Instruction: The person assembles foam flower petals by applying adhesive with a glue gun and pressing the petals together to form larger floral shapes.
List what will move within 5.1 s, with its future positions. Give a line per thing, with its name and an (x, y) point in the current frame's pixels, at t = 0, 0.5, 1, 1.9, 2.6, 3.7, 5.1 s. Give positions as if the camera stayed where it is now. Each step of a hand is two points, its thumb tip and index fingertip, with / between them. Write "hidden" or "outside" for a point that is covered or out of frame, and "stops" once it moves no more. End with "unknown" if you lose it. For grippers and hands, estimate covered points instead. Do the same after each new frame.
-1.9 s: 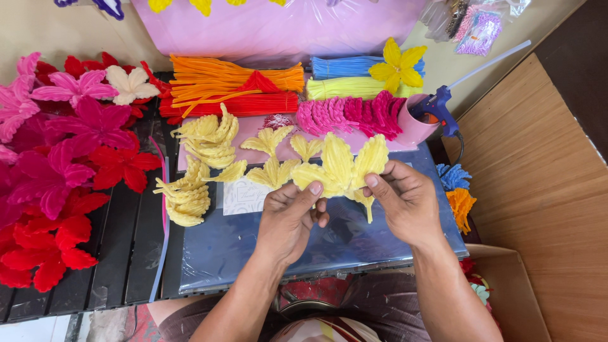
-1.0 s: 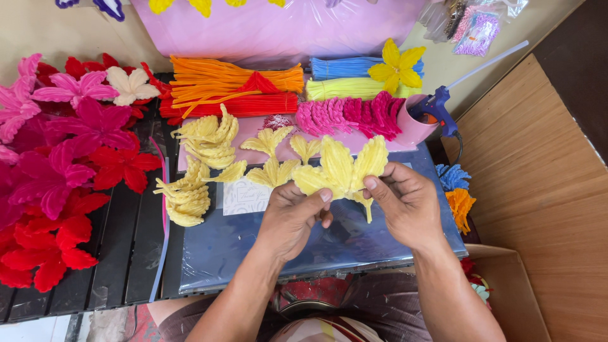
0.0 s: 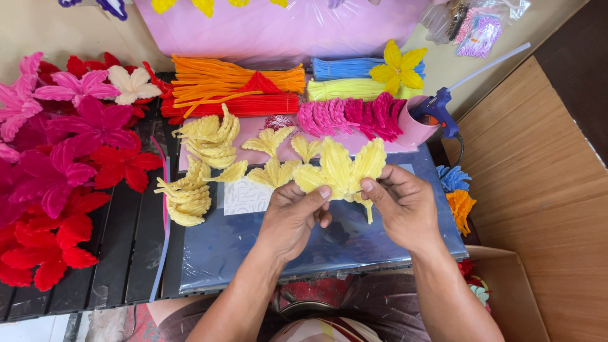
pale yellow three-petal cluster: (340, 175) (340, 175) (340, 176) (340, 177) (336, 182) (316, 179) (294, 177)
left hand: (331, 191)/(328, 193) (331, 193)/(327, 195) (332, 192)/(329, 194) (335, 192)/(331, 194) (342, 196)/(332, 189) (327, 186)/(312, 167) (298, 187)/(290, 167)
right hand: (367, 182)/(363, 183) (366, 184)/(362, 186) (366, 184)/(362, 185) (365, 187)/(361, 188) (355, 192)/(353, 194) (348, 238)/(345, 221) (420, 223)/(415, 203)

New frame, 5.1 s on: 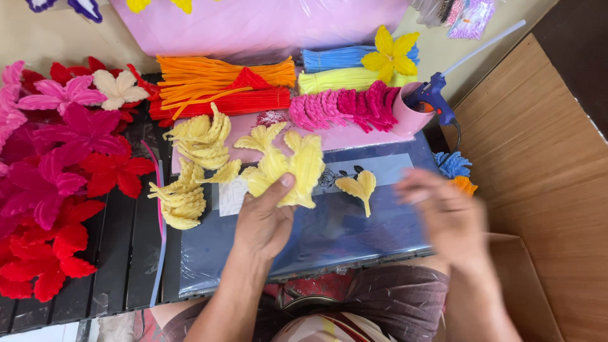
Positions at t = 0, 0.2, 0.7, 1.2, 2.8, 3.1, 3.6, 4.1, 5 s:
pale yellow three-petal cluster: (287, 175) (300, 179) (254, 168) (235, 168) (254, 177) (254, 175) (256, 176) (264, 172) (265, 175)
left hand: (291, 185)/(282, 164) (306, 189)/(299, 169) (254, 172)/(247, 147) (236, 172)/(221, 145) (253, 173)/(244, 154) (255, 174)/(245, 153) (257, 177)/(249, 155) (266, 175)/(253, 151) (268, 175)/(258, 156)
right hand: (417, 216)/(412, 196) (332, 219)/(320, 204) (482, 171)/(483, 166) (590, 216)/(575, 207) (597, 117)/(597, 101) (405, 123)/(392, 104) (406, 112)/(409, 120) unknown

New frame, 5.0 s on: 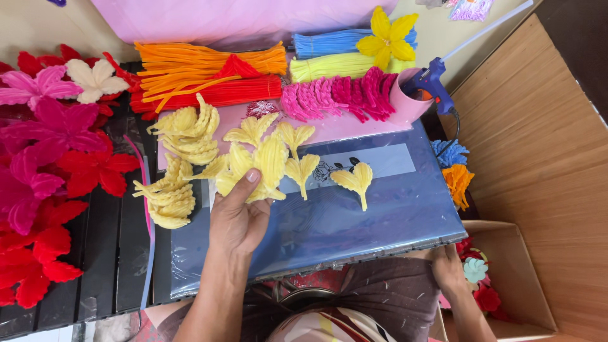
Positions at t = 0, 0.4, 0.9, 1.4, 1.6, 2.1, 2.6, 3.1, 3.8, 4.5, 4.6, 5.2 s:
pale yellow three-petal cluster: (255, 172) (259, 171) (253, 173) (256, 173) (256, 175) (262, 175) (249, 181) (208, 180) (210, 181) (220, 182) (221, 183) (314, 171)
pale yellow two-petal piece: (356, 181) (356, 181) (356, 181) (356, 181) (356, 181) (356, 181) (355, 179) (360, 187) (370, 193) (425, 165) (416, 171) (391, 197)
left hand: (257, 173)/(247, 152) (261, 172)/(251, 150) (254, 178)/(241, 151) (256, 178)/(242, 151) (257, 179)/(242, 152) (260, 178)/(251, 155) (249, 185)/(241, 161) (206, 182)/(199, 162) (208, 181)/(198, 163) (219, 188)/(197, 160) (221, 188)/(201, 161) (318, 171)/(310, 166)
right hand: (442, 247)/(437, 245) (411, 279)/(428, 253) (421, 248)/(398, 255) (484, 253)/(494, 232) (409, 253)/(440, 248) (378, 276)/(400, 256) (351, 200)/(362, 187) (365, 189)/(363, 187) (367, 202)/(371, 189) (451, 161)/(450, 147) (456, 160)/(454, 145) (429, 178)/(426, 170)

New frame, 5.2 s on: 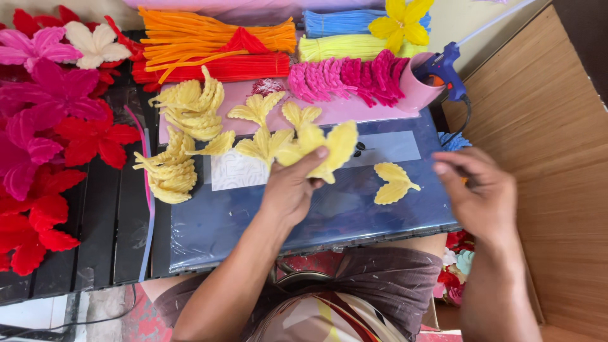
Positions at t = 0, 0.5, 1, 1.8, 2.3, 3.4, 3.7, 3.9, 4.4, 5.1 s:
pale yellow three-petal cluster: (321, 152) (356, 141) (364, 126) (354, 119) (354, 119) (364, 113) (362, 114) (362, 115) stops
left hand: (326, 151)/(318, 147) (367, 148)/(354, 148) (367, 137)/(350, 149) (340, 192)/(337, 184) (350, 196)/(349, 188) (357, 125)/(363, 139) (355, 126)/(360, 136) (355, 128)/(360, 137) (358, 128)/(352, 140) (358, 128)/(351, 138)
right hand: (438, 164)/(436, 155) (381, 148)/(388, 160) (381, 127)/(390, 139) (393, 127)/(394, 124) (428, 162)/(428, 155) (374, 125)/(378, 137) (374, 127)/(373, 138) (372, 129)/(372, 139) (371, 132)/(370, 141) (372, 127)/(368, 138)

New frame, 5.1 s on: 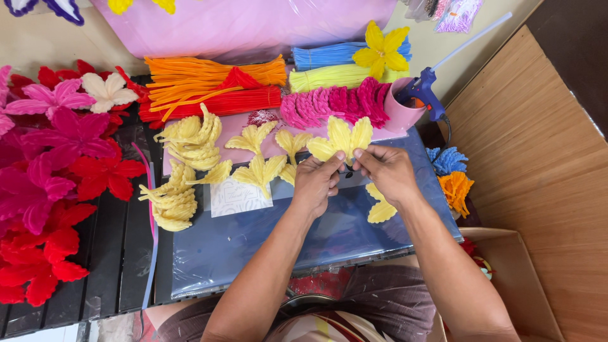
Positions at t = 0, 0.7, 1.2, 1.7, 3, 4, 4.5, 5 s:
pale yellow two-petal piece: (382, 204) (382, 204) (382, 204) (382, 204) (386, 200) (386, 159) (381, 158) (381, 158)
pale yellow three-petal cluster: (252, 139) (252, 139) (252, 139) (252, 139) (252, 139) (252, 139) (254, 138) (303, 164)
left hand: (344, 152)/(339, 162) (348, 155)/(342, 165) (351, 157)/(345, 168) (351, 158)/(345, 167) (358, 197)/(359, 202) (307, 200)/(305, 193) (247, 142)/(245, 136) (300, 215)/(302, 197)
right hand: (357, 150)/(354, 161) (360, 153)/(356, 161) (360, 153)/(357, 159) (360, 153)/(357, 161) (397, 189)/(393, 189) (396, 161)/(396, 168) (381, 178)/(379, 184) (321, 164)/(320, 167)

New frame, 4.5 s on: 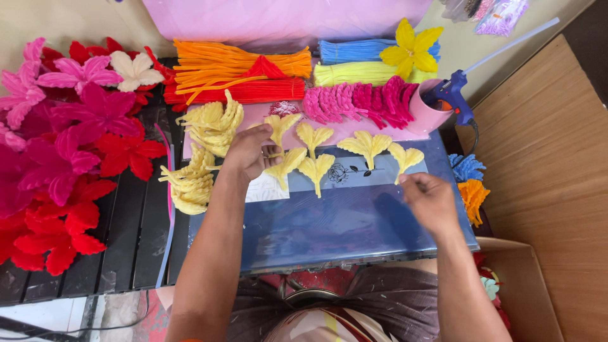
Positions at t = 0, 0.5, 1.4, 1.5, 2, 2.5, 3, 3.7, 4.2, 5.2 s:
pale yellow three-petal cluster: (276, 128) (326, 158) (308, 195) (303, 191) (329, 174) (339, 173) (342, 175) (340, 173) (336, 169) (289, 164)
blue hot glue gun: (451, 93) (451, 93) (466, 85) (488, 86) (447, 206) (424, 204) (423, 205) (425, 206) (421, 207) (489, 98)
left hand: (269, 132)/(267, 126) (321, 209)/(324, 191) (313, 202)/(316, 209) (307, 197)/(310, 202) (329, 178)/(332, 183) (339, 177)/(338, 184) (342, 179)/(343, 180) (340, 176)/(340, 178) (335, 173)/(335, 175) (287, 169)/(285, 184)
right hand: (401, 179)/(398, 185) (345, 159)/(342, 163) (470, 101)/(473, 92) (492, 111)/(493, 97) (448, 224)/(414, 214) (420, 219)/(398, 217) (419, 217)/(398, 221) (421, 221)/(397, 218) (417, 220)/(399, 226) (475, 106)/(477, 138)

